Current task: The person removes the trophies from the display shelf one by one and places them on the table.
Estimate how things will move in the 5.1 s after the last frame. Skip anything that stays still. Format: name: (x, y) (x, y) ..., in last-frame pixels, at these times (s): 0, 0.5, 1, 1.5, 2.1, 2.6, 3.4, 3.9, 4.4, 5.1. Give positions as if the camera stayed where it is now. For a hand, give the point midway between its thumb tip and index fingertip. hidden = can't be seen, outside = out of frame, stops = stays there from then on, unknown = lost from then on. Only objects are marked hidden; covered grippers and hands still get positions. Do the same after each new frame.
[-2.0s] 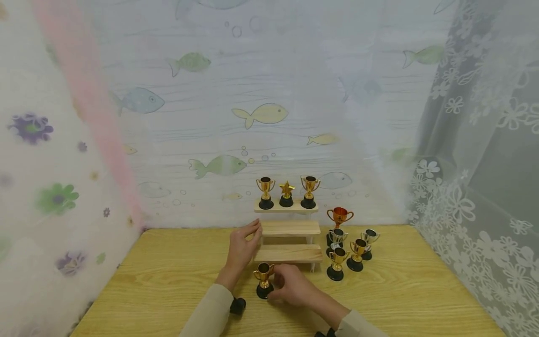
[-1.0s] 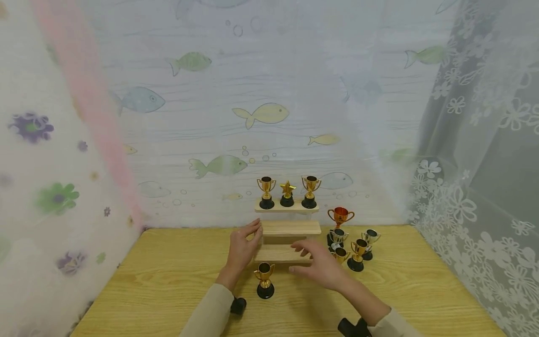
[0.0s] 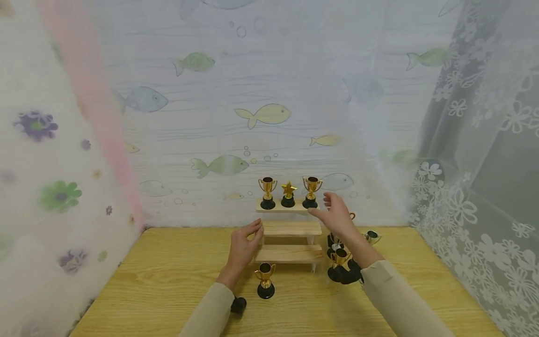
gold cup trophy with black base: (312, 193) (312, 193) (311, 193) (311, 193) (311, 193) (309, 196) (305, 205) (300, 214) (296, 230) (294, 247)
right hand: (315, 200) (311, 199) (308, 200) (308, 202) (307, 202) (306, 206) (301, 217) (294, 225) (291, 242) (290, 259)

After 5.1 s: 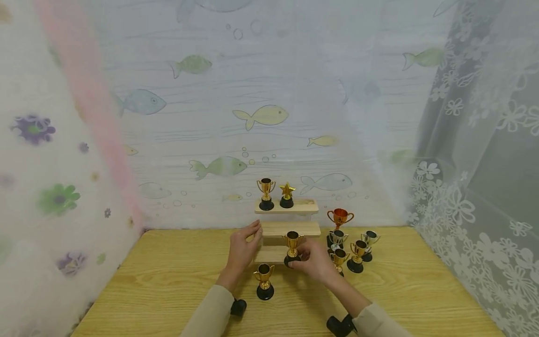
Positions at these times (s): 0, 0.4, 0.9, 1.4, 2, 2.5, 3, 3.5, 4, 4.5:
gold cup trophy with black base: (292, 248) (292, 254) (290, 267) (287, 276) (284, 281) stops
right hand: (288, 259) (288, 266) (286, 279) (284, 287) (283, 293) (284, 293) (288, 286) (295, 281) (300, 265) (298, 246)

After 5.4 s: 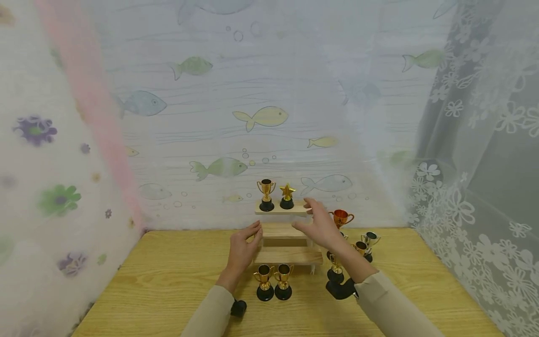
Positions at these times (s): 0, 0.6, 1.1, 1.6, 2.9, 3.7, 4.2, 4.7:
gold star trophy with black base: (287, 197) (287, 197) (287, 197) (287, 197) (288, 198) (298, 203) (300, 207) (303, 218)
right hand: (296, 209) (292, 200) (290, 201) (286, 201) (283, 204) (293, 211) (300, 217) (307, 227)

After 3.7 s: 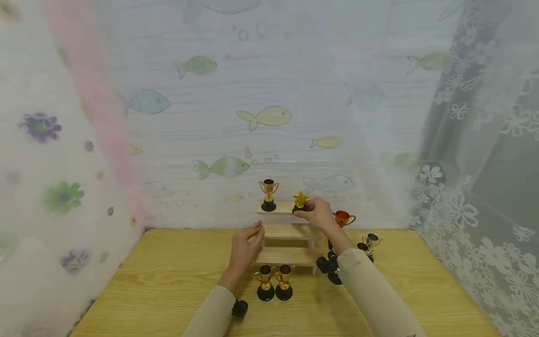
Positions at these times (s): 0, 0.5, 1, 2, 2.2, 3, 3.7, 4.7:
gold star trophy with black base: (300, 203) (302, 207) (305, 218) (305, 246) (305, 253) (307, 270) (308, 281) (307, 285)
right hand: (295, 211) (303, 217) (309, 227) (306, 259) (306, 266) (304, 280) (310, 292) (303, 295)

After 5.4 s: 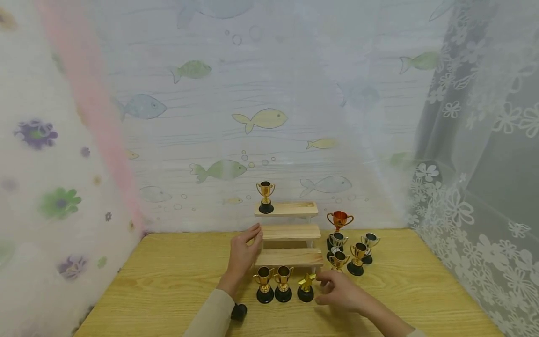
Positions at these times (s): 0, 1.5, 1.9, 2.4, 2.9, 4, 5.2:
right hand: (313, 290) (296, 229) (286, 214) (276, 209) (268, 206) (264, 206) (269, 209)

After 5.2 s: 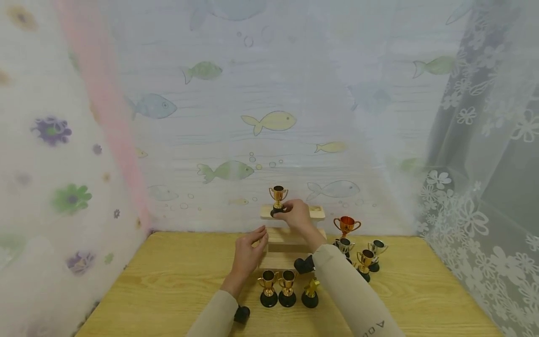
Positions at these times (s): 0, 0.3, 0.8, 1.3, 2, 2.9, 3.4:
gold cup trophy with black base: (278, 201) (283, 202) (296, 204) (307, 204) (318, 209) (334, 247) (339, 272)
right hand: (275, 211) (280, 213) (292, 213) (303, 214) (315, 218) (329, 260) (334, 284)

